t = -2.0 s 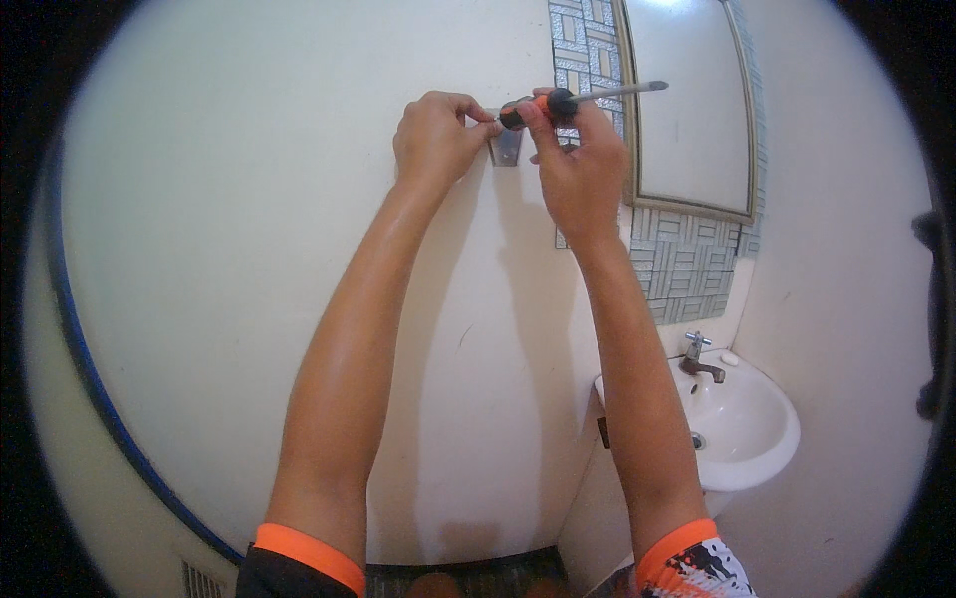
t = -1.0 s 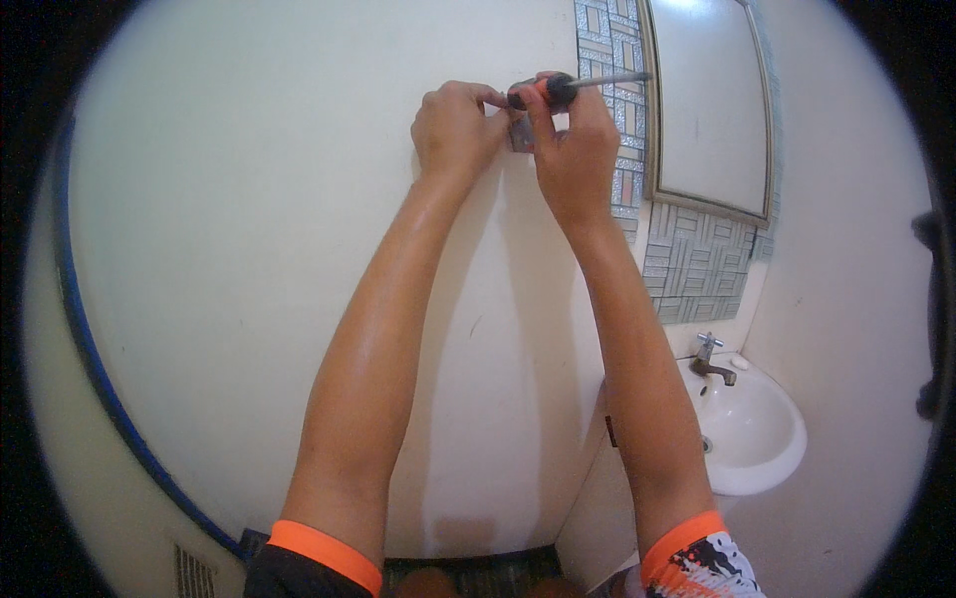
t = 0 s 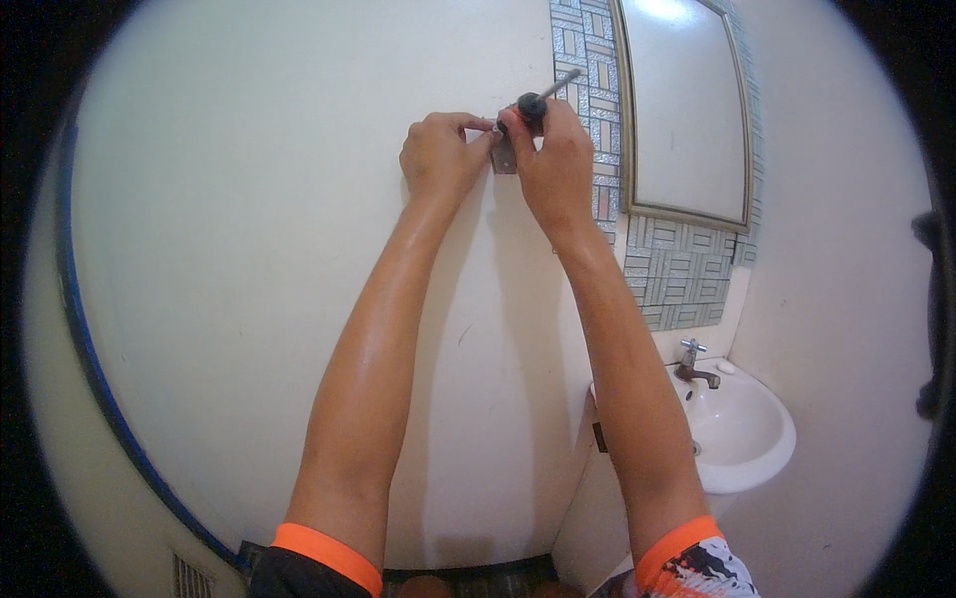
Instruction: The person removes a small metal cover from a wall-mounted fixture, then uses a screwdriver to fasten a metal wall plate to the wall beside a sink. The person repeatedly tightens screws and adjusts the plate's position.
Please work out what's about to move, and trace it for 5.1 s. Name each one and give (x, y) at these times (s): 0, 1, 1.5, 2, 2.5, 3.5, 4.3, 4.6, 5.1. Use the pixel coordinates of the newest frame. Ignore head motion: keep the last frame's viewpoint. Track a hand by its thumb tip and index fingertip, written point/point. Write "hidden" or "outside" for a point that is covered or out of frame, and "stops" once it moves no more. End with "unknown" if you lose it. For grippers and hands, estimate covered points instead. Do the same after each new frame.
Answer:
orange and black screwdriver: (532, 106) (539, 111) (715, 305) (600, 459) (580, 380) (567, 220) stops
small metal wall plate: (503, 154) (500, 158) (507, 148) (499, 151) (503, 171) (526, 170) stops
left hand: (495, 138)/(485, 130) (493, 140)/(483, 132) (495, 142)/(485, 135) (504, 162)/(470, 132) (501, 193)/(469, 146) (518, 191)/(503, 164) stops
right hand: (508, 108)/(530, 109) (512, 116)/(523, 116) (668, 289)/(654, 268) (574, 452)/(576, 443) (569, 393)/(579, 385) (559, 219)/(585, 221) (562, 223)/(587, 216) (553, 215)/(577, 208) (553, 217)/(581, 210)

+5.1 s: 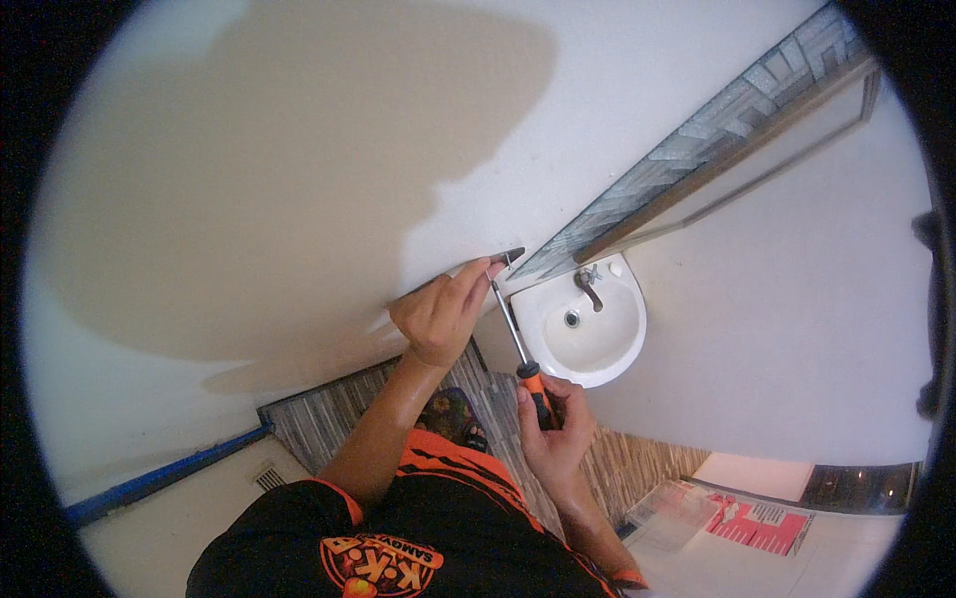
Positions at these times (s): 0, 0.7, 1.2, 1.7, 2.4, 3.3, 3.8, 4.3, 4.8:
left hand: (488, 271)/(478, 260) (492, 269)/(480, 258) (489, 272)/(476, 263) (483, 272)/(472, 263) (479, 276)/(465, 282) (504, 332)/(528, 366) (513, 320)/(526, 347) (507, 301)/(522, 331) (501, 289)/(518, 320)
right hand: (524, 393)/(541, 382) (517, 396)/(538, 381) (512, 397)/(531, 386) (520, 395)/(535, 384) (516, 398)/(520, 393) (536, 377)/(514, 390) (539, 422)/(550, 404) (542, 421)/(567, 402) (533, 422)/(567, 404)

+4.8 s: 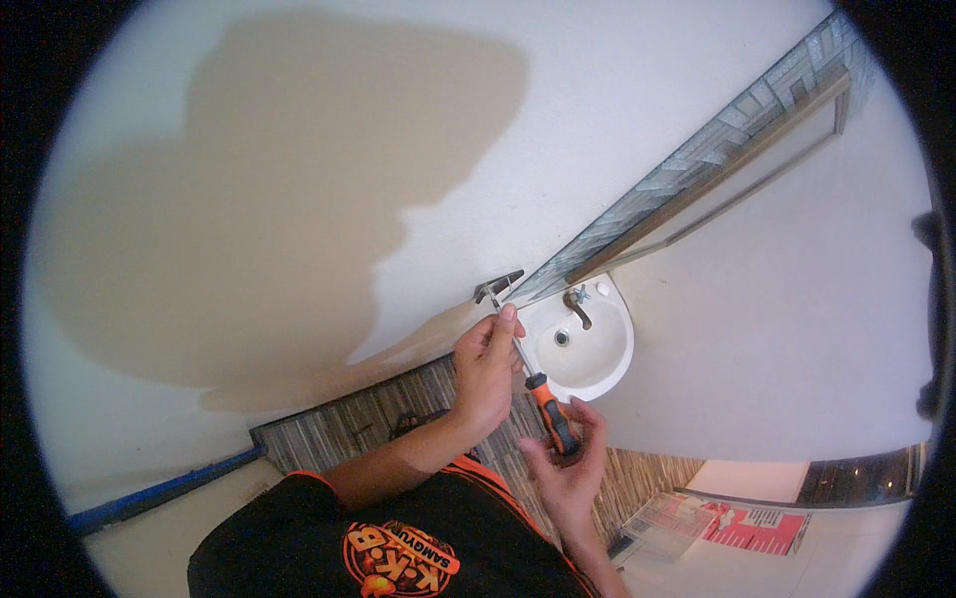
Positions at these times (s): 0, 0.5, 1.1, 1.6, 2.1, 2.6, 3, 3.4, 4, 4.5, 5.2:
orange and black screwdriver: (536, 383) (527, 387) (534, 383) (531, 385) (526, 385) (527, 385) (529, 383) (525, 380) (526, 378) (511, 380) (522, 378)
left hand: (501, 308)/(517, 338) (498, 316)/(517, 336) (508, 321)/(524, 355) (504, 307)/(519, 343) (503, 301)/(516, 335) (509, 305)/(515, 348) (510, 299)/(515, 340) (510, 292)/(514, 333) (499, 295)/(508, 335) (492, 289)/(499, 328) (502, 289)/(504, 330)
right hand: (533, 431)/(564, 413) (522, 437)/(551, 416) (526, 430)/(555, 408) (549, 421)/(526, 415) (535, 422)/(561, 390) (543, 419)/(551, 393) (519, 426)/(542, 395) (518, 423)/(544, 395) (535, 413)/(536, 393) (511, 429)/(542, 399) (542, 424)/(528, 401)

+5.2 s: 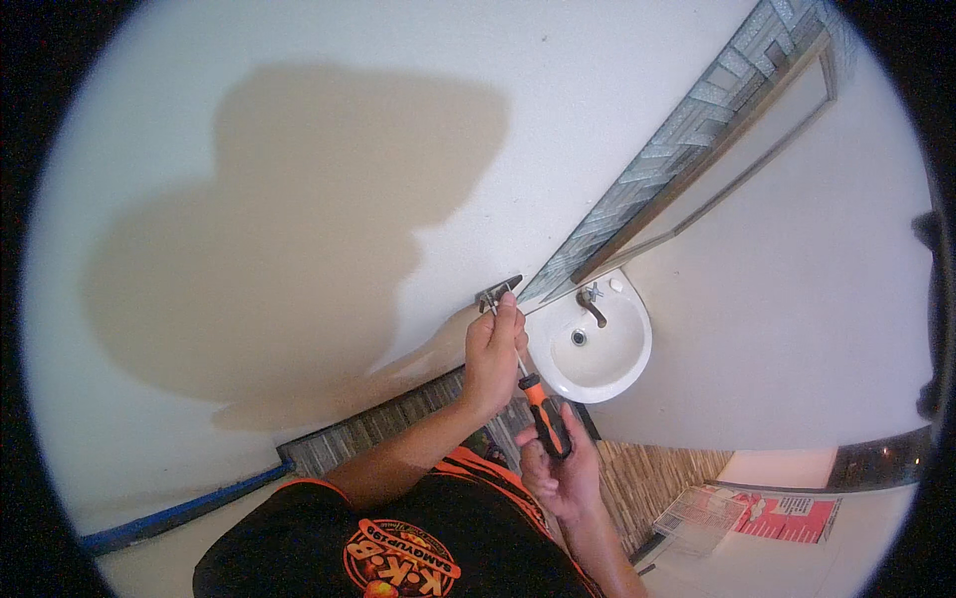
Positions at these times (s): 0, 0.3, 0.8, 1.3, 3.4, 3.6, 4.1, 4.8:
left hand: (505, 295)/(510, 336) (507, 301)/(519, 339) (513, 305)/(523, 348) (524, 293)/(538, 331) (504, 293)/(510, 331) (497, 299)/(507, 336) (495, 294)/(508, 330) (518, 306)/(521, 333)
right hand: (551, 428)/(538, 405) (548, 424)/(540, 409) (546, 422)/(539, 421) (584, 411)/(557, 414) (555, 408)/(544, 405) (529, 416)/(546, 400) (514, 412)/(524, 399) (534, 412)/(557, 384)

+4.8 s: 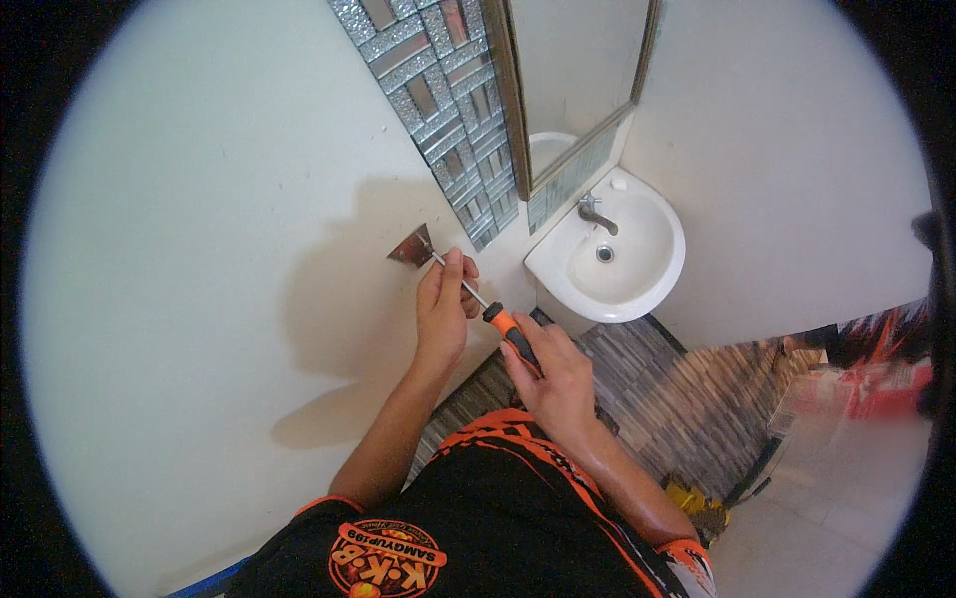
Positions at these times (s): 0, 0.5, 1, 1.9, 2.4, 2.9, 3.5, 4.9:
orange and black screwdriver: (494, 312) (485, 314) (490, 329) (470, 302) (433, 312) (480, 316) (490, 312) (495, 318)
small silver screw: (423, 244) (424, 241) (421, 241) (416, 242) (410, 243) (403, 243) (415, 240) (407, 244)
left hand: (450, 251)/(470, 276) (437, 243)/(464, 272) (430, 262)/(444, 276) (414, 251)/(438, 274) (380, 250)/(391, 279) (427, 237)/(443, 273) (447, 234)/(460, 275) (502, 293)/(517, 302)
right hand: (508, 352)/(517, 316) (502, 340)/(498, 330) (508, 380)/(511, 347) (502, 344)/(502, 315) (460, 365)/(470, 336) (522, 323)/(488, 351) (517, 332)/(502, 347) (509, 364)/(533, 364)

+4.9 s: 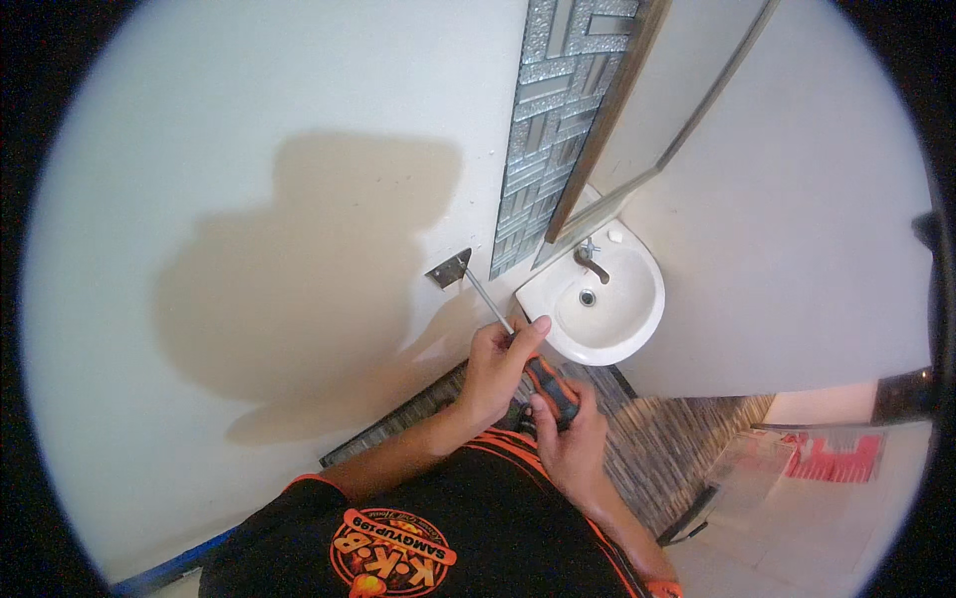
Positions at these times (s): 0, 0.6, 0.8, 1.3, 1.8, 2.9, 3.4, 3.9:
orange and black screwdriver: (523, 350) (512, 353) (510, 343) (509, 344) (534, 330) (524, 339) (508, 344) (506, 347)
left hand: (534, 327)/(542, 337) (520, 321)/(531, 328) (505, 324)/(521, 332) (503, 312)/(521, 340) (531, 309)/(538, 334) (525, 309)/(529, 327) (468, 280)/(492, 287) (469, 286)/(491, 296)
right hand: (536, 397)/(551, 397) (532, 386)/(532, 405) (555, 371)/(535, 412) (542, 360)/(514, 412) (557, 359)/(552, 367) (530, 375)/(550, 382) (520, 390)/(539, 382) (512, 394)/(535, 380)

